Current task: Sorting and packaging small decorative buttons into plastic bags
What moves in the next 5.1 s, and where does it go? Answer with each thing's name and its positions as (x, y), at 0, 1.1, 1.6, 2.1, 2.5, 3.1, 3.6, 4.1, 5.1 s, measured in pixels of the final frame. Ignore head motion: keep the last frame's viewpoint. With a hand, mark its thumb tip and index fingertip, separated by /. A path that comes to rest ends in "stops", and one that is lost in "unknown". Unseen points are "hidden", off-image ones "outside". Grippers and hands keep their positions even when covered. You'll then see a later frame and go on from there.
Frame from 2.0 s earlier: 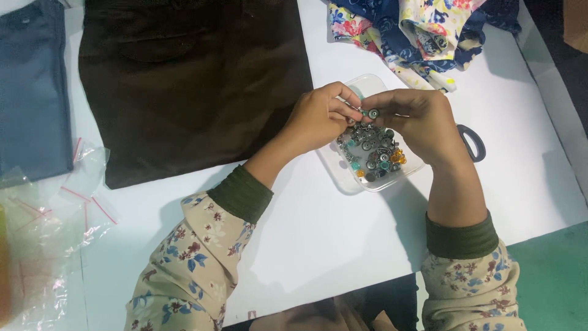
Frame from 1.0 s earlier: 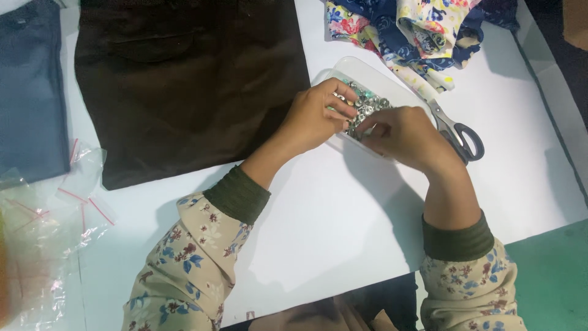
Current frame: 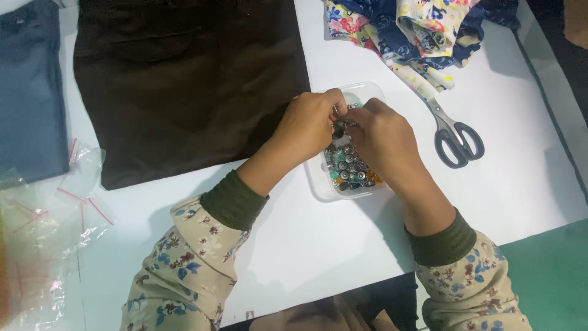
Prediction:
left hand: (329, 126)/(338, 115) (336, 122)/(350, 108) (234, 151)/(235, 139) (217, 195)/(215, 167) (219, 192)/(219, 169) (288, 185)/(294, 177) (340, 146)/(351, 119) (330, 131)/(342, 123) (335, 134)/(350, 118)
right hand: (353, 128)/(346, 116) (351, 126)/(352, 123) (265, 173)/(262, 172) (240, 183)/(241, 183) (245, 184)/(244, 181) (289, 155)/(290, 145) (363, 145)/(359, 122) (359, 154)/(348, 140) (355, 138)/(349, 129)

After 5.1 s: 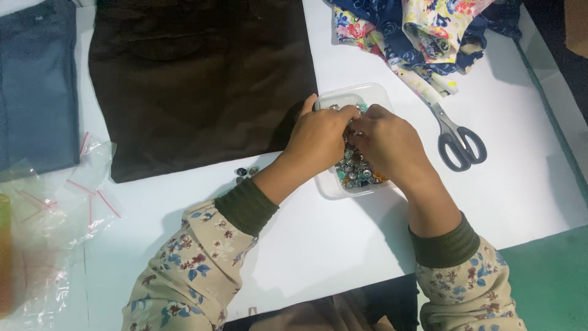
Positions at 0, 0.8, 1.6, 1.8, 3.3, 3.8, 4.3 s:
left hand: (338, 135)/(353, 119) (341, 127)/(356, 99) (227, 179)/(226, 165) (220, 190)/(216, 169) (346, 139)/(350, 132) (340, 135)/(344, 133) (340, 130)/(345, 127)
right hand: (358, 139)/(352, 130) (347, 119)/(354, 114) (258, 187)/(252, 181) (244, 197)/(239, 192) (360, 146)/(357, 133) (363, 142)/(358, 135) (367, 131)/(361, 126)

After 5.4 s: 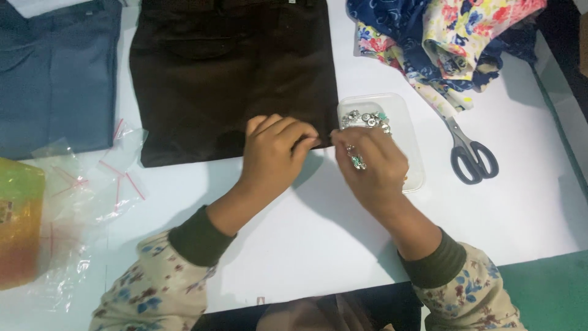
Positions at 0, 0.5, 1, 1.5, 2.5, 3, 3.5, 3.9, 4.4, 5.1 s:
small clear zip bag: hidden hidden hidden hidden (77, 226) (70, 223) (61, 218) (183, 138) (210, 168) (204, 176)
left hand: (315, 139)/(313, 138) (250, 189)/(251, 186) (251, 198)/(252, 190) (226, 183)/(221, 174) (84, 236)/(62, 219) (52, 237)/(57, 230) outside/(48, 214) (144, 155)/(159, 156) (206, 169)/(204, 164) (207, 173)/(203, 173)
right hand: (338, 136)/(338, 138) (273, 186)/(268, 186) (263, 193)/(258, 191) (247, 201)/(243, 197) (98, 224)/(81, 201) (103, 227)/(90, 209) (81, 225)/(81, 219) (207, 134)/(212, 127) (215, 173)/(216, 163) (206, 172)/(198, 162)

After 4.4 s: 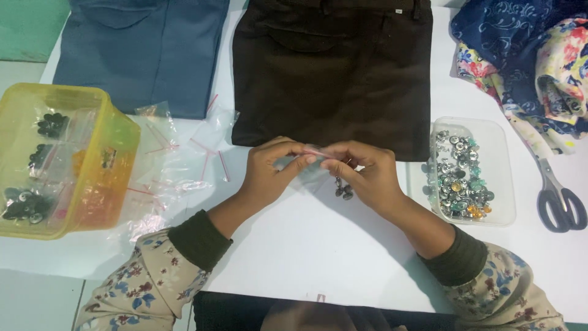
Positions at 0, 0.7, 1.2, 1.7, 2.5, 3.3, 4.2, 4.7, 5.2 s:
small clear zip bag: (317, 156) (317, 163) (312, 166) (311, 167) (308, 181) (298, 155) (319, 168) (306, 158) (308, 161)
left hand: (313, 156)/(312, 151) (315, 160)/(311, 159) (310, 164)/(301, 167) (322, 187)/(312, 160) (321, 190)/(324, 158) (311, 162)/(305, 132) (327, 186)/(321, 148) (319, 167)/(308, 137) (318, 169)/(309, 139)
right hand: (320, 161)/(323, 153) (324, 159)/(324, 148) (312, 177)/(314, 174) (323, 173)/(325, 175) (320, 180)/(314, 175) (338, 195)/(330, 184) (336, 165)/(335, 157) (350, 190)/(345, 186) (350, 197)/(349, 198)

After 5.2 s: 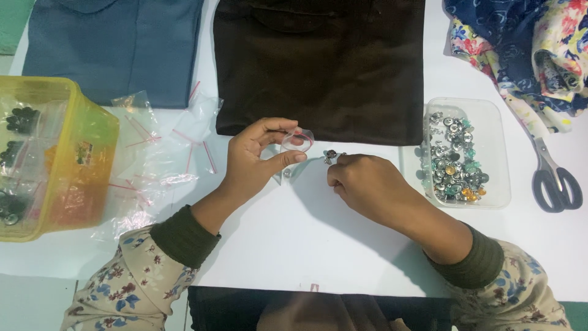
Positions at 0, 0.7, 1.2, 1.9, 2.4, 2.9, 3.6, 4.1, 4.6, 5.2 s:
small clear zip bag: (294, 149) (305, 158) (295, 149) (296, 150) (304, 157) (297, 151) (302, 154) (302, 155) (296, 152) (308, 156)
small round metal button: hidden hidden hidden (324, 139) (309, 150) hidden hidden hidden hidden hidden
left hand: (305, 157)/(294, 125) (318, 175)/(311, 136) (306, 156)/(295, 127) (307, 158)/(296, 128) (317, 173)/(308, 134) (308, 158)/(298, 128) (313, 166)/(302, 128) (314, 164)/(302, 126) (302, 152)/(294, 120) (320, 172)/(307, 127)
right hand: (340, 184)/(339, 186) (322, 159)/(318, 154) (330, 157)/(327, 153) (333, 143)/(326, 140) (321, 151)/(314, 152) (335, 147)/(330, 144) (333, 134)/(329, 135) (328, 141)/(327, 136) (338, 170)/(333, 170) (324, 149)/(320, 143)

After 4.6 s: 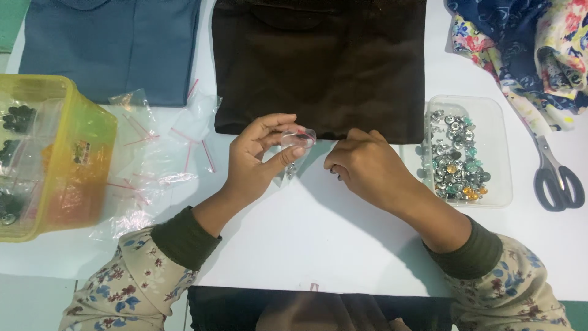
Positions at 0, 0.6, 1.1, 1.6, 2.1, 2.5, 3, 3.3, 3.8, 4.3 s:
small clear zip bag: (296, 150) (308, 155) (302, 156) (302, 155) (307, 155) (302, 156) (301, 155) (303, 155) (308, 157) (301, 155)
small round metal button: (339, 166) (339, 166) (339, 166) (339, 166) (339, 166) (339, 166) (340, 162) (329, 134) hidden hidden
small round metal button: hidden hidden (342, 156) (340, 154) (321, 142) hidden hidden hidden hidden hidden
left hand: (302, 150)/(293, 118) (320, 171)/(307, 125) (314, 165)/(302, 120) (312, 164)/(302, 120) (317, 167)/(306, 123) (312, 162)/(302, 122) (309, 158)/(301, 122) (311, 161)/(303, 121) (312, 166)/(303, 126) (305, 153)/(302, 121)
right hand: (338, 169)/(334, 169) (323, 147)/(320, 141) (342, 142)/(337, 136) (348, 151)/(346, 152) (324, 144)/(323, 140) (343, 152)/(334, 149) (346, 156)/(344, 154) (336, 136)/(335, 132) (326, 143)/(324, 139) (349, 179)/(346, 177)

